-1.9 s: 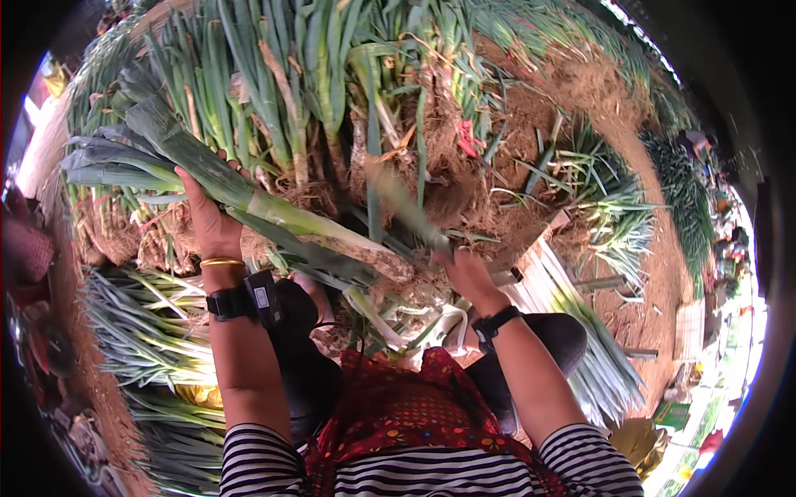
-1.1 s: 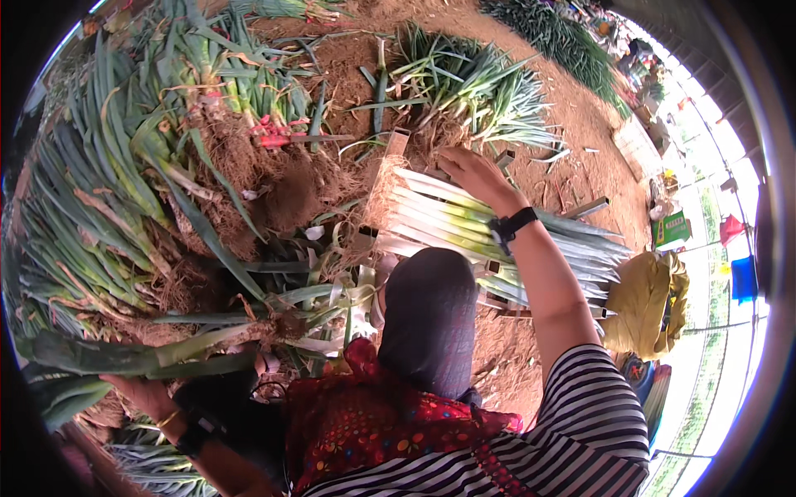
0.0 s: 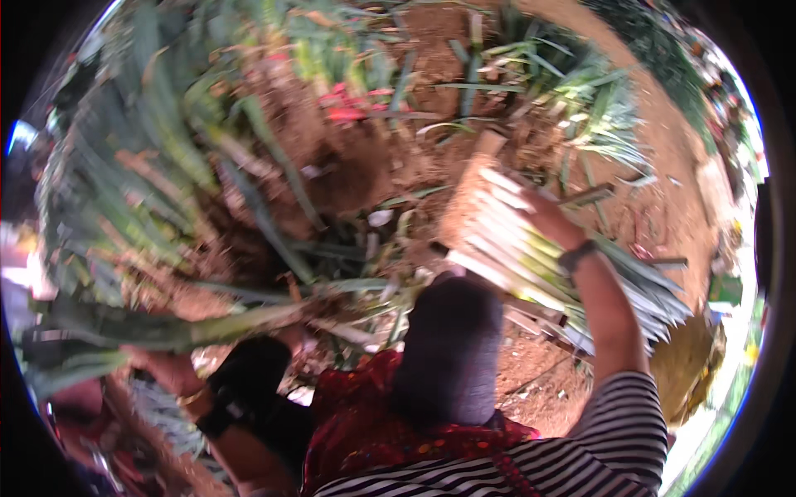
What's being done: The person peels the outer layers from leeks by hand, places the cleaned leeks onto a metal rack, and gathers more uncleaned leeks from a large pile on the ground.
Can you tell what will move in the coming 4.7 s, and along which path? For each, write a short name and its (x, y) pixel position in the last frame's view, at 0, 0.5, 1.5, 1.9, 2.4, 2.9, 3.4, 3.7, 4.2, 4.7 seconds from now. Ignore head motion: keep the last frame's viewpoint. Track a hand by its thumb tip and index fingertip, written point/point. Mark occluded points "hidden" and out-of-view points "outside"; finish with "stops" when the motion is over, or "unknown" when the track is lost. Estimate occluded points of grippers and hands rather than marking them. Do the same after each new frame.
large leek with green leaves and roots: (187, 333) (171, 353) (148, 413) (158, 401) (148, 369) (138, 404) (153, 382) (146, 385) (153, 370) (134, 383)
left hand: (127, 343)/(135, 313) (126, 368)/(134, 323) (134, 420)/(123, 380) (138, 410)/(119, 357) (121, 385)/(107, 354) (108, 428)/(91, 383) (124, 381)/(123, 354) (119, 380)/(118, 350) (114, 381)/(130, 358) (99, 342)/(106, 347)
right hand: (524, 212)/(516, 186) (210, 369)/(189, 314) (167, 400)/(163, 377) (187, 327)/(187, 334) (356, 200)/(350, 209) (197, 372)/(181, 313) (203, 359)/(212, 343) (195, 381)/(205, 369) (239, 264)/(229, 283) (330, 348)/(329, 370)

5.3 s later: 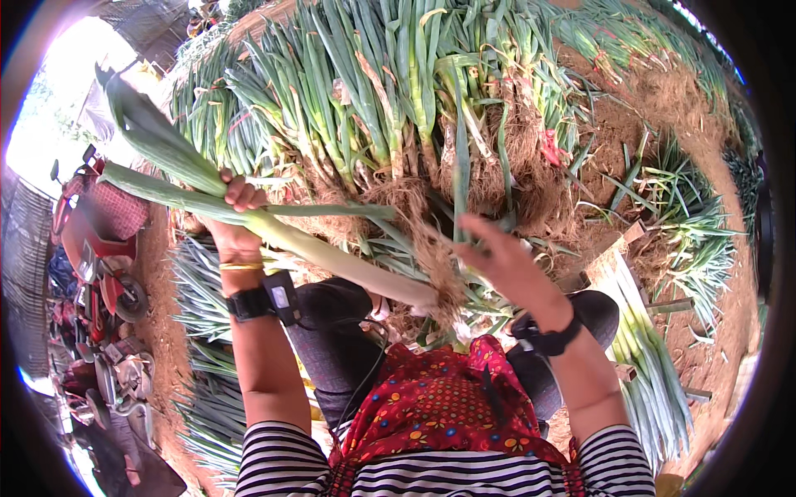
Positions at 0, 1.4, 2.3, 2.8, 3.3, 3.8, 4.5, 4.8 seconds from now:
large leek with green leaves and roots: (255, 220) (262, 241) (308, 196) (328, 205) (257, 227) (287, 222) (285, 218) (289, 209)
left hand: (211, 178)/(226, 179) (215, 196)/(217, 200) (309, 202)/(335, 196) (312, 196)/(334, 191) (242, 202)/(245, 189) (289, 207)/(288, 176) (279, 214)/(283, 168) (288, 191)/(279, 161)
right hand: (462, 254)/(470, 224) (470, 315)/(472, 320) (353, 230)/(367, 215) (418, 189)/(403, 204) (492, 268)/(509, 251) (367, 266)/(367, 244) (344, 257)/(341, 251) (367, 257)/(360, 260)

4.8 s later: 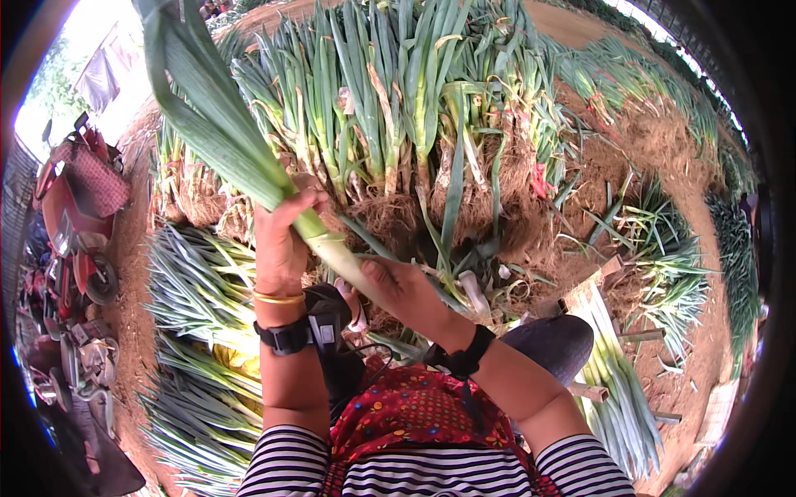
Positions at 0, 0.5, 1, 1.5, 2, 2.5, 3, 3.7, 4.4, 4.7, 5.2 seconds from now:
large leek with green leaves and roots: (296, 211) (308, 229) (328, 233) (299, 250) (291, 281) (239, 261) (297, 253) (317, 259) (324, 263) (340, 227) (327, 237)
left hand: (301, 194)/(291, 162) (305, 257)/(303, 157) (329, 238)/(343, 181) (279, 229)/(297, 221) (261, 267)/(275, 259) (204, 265)/(217, 216) (284, 240)/(286, 215) (324, 249)/(312, 218) (258, 262)/(335, 211) (316, 201)/(347, 186) (314, 206)/(339, 178)
right hand: (369, 268)/(358, 271) (390, 260)/(386, 257) (418, 248)/(408, 258) (510, 244)/(506, 246) (529, 250)/(520, 252) (424, 237)/(425, 219) (339, 257)/(339, 255) (357, 274)/(361, 262) (377, 287)/(365, 281) (403, 280)/(379, 304) (409, 280)/(393, 295)

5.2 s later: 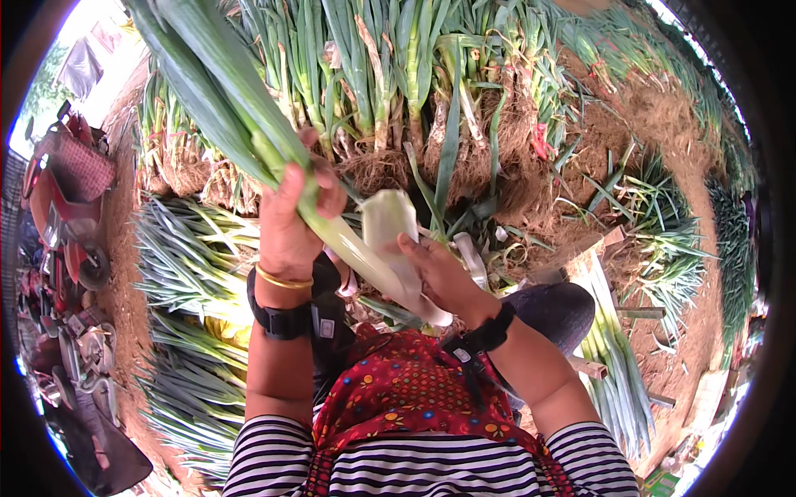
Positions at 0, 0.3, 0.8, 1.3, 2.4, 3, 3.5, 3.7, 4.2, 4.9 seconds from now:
large leek with green leaves and roots: (305, 199) (295, 175) (310, 193) (248, 202) (223, 205) (217, 211) (209, 214) (203, 222) (228, 158) (254, 192)
left hand: (283, 163)/(316, 130) (274, 125)/(305, 117) (327, 154)/(321, 167) (243, 160)/(245, 170) (204, 167)/(213, 174) (184, 164)/(207, 153) (163, 166)/(192, 150) (148, 178)/(176, 159) (216, 122)/(244, 98) (228, 134)/(257, 133)
right hand: (400, 244)/(383, 261) (398, 266)/(376, 274) (423, 257)/(419, 254) (517, 220)/(498, 226) (460, 219)/(463, 203) (406, 319)/(402, 309) (416, 338)/(400, 323) (415, 347)/(393, 335) (409, 328)/(383, 321) (398, 324)/(380, 324)

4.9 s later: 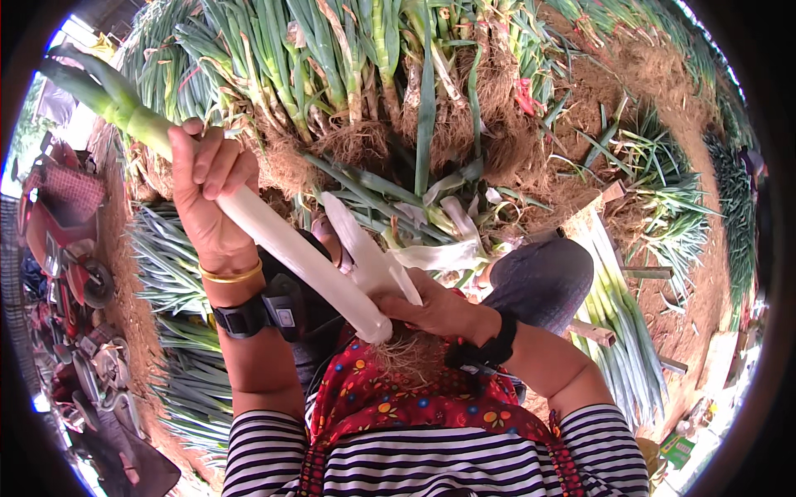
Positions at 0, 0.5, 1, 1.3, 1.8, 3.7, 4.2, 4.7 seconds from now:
large leek with green leaves and roots: (218, 184) (188, 200) (163, 349) (221, 428) (268, 422) (249, 413) stops
peeled white-stemmed leek: hidden hidden hidden (233, 364) (233, 364) (250, 358) (259, 361) (233, 391)
left hand: (169, 135)/(194, 128) (114, 178)/(131, 166) (159, 336)/(166, 340) (225, 419)/(223, 423) (315, 422)/(316, 427) (306, 347)/(291, 368) (315, 353)/(316, 363) (270, 386)/(277, 391)
right hand: (374, 303)/(358, 304) (402, 288)/(403, 283) (468, 237)/(461, 221) (448, 235)/(439, 222) (427, 245)/(419, 230) (443, 239)/(446, 228) (453, 225)/(453, 216) (405, 224)/(406, 217)

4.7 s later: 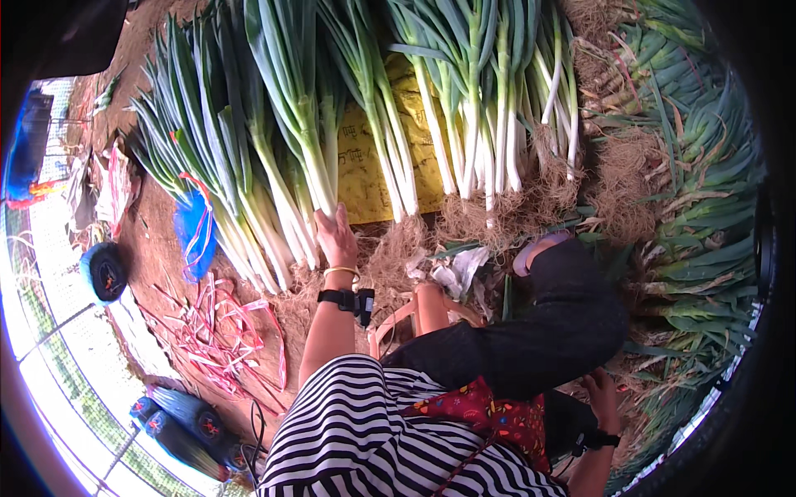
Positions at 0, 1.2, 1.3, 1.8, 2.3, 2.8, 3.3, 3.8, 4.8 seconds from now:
unpeeled leek with dried brown leaf: hidden (712, 246) (712, 246) (712, 246) (712, 246) (713, 324) hidden (701, 393) (688, 331)
left hand: (340, 203)/(330, 208) (580, 207)/(578, 185) (624, 233)/(622, 209) (706, 285)/(700, 276) (687, 281)/(685, 277) (689, 285)/(687, 281) (688, 305)/(686, 304) (706, 410)/(713, 380) (752, 292)/(732, 286)
right hand: (588, 377)/(588, 368) (606, 380)/(610, 364) (613, 383)/(617, 367) (638, 370)/(641, 357) (643, 285)/(641, 284) (670, 294)/(665, 289) (675, 410)/(677, 395) (639, 409)/(653, 393) (566, 458)/(569, 457)

